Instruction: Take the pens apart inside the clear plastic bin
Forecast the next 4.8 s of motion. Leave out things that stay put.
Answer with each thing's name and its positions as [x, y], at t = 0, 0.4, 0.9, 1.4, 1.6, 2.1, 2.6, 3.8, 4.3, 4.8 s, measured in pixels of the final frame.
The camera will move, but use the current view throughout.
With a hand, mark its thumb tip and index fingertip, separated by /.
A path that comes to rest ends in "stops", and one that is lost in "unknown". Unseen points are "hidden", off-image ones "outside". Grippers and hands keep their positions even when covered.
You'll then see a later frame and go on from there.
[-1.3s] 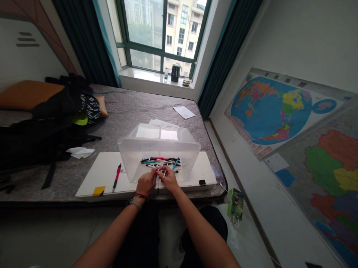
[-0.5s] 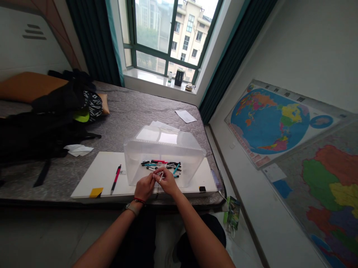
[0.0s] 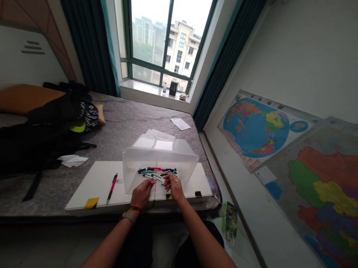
white pen barrel: [159, 179] [159, 180] [168, 190] [167, 195] [167, 196] hidden hidden hidden hidden hidden
right hand: [170, 174]/[164, 178] [171, 177]/[168, 178] [170, 182]/[166, 183] [167, 186]/[169, 180] [168, 187]/[172, 185] [166, 177]/[164, 177] [164, 173]/[163, 173] [162, 178]/[160, 178] [161, 176]/[162, 176] [167, 170]/[166, 168]

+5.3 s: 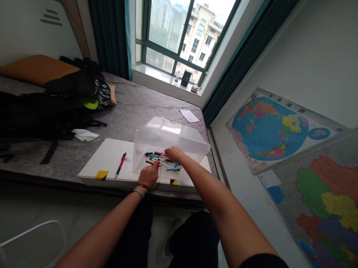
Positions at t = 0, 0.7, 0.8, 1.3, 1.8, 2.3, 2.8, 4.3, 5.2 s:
right hand: [168, 156]/[166, 156] [164, 158]/[164, 157] [164, 158]/[164, 158] [164, 160]/[164, 160] [166, 157]/[166, 157] [160, 170]/[160, 169] [159, 166]/[161, 167] [168, 170]/[168, 163] [173, 162]/[171, 161]

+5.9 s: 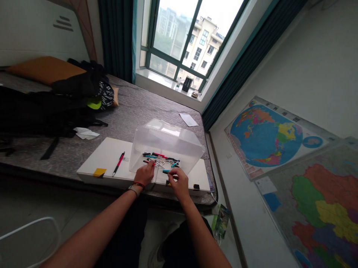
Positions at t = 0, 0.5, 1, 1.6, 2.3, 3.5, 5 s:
black pen barrel: [172, 175] [166, 171] [163, 166] stops
right hand: [171, 175]/[169, 174] [166, 171]/[166, 170] [163, 165]/[163, 165] [165, 166]/[163, 167] [163, 164]/[161, 169] [163, 168]/[164, 166] [160, 168]/[162, 168]

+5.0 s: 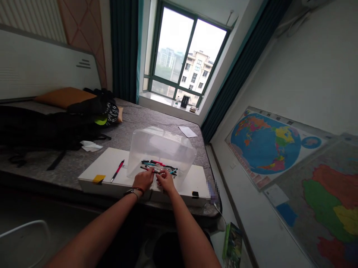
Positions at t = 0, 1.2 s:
right hand: [157, 173]/[160, 174] [173, 157]/[169, 161]

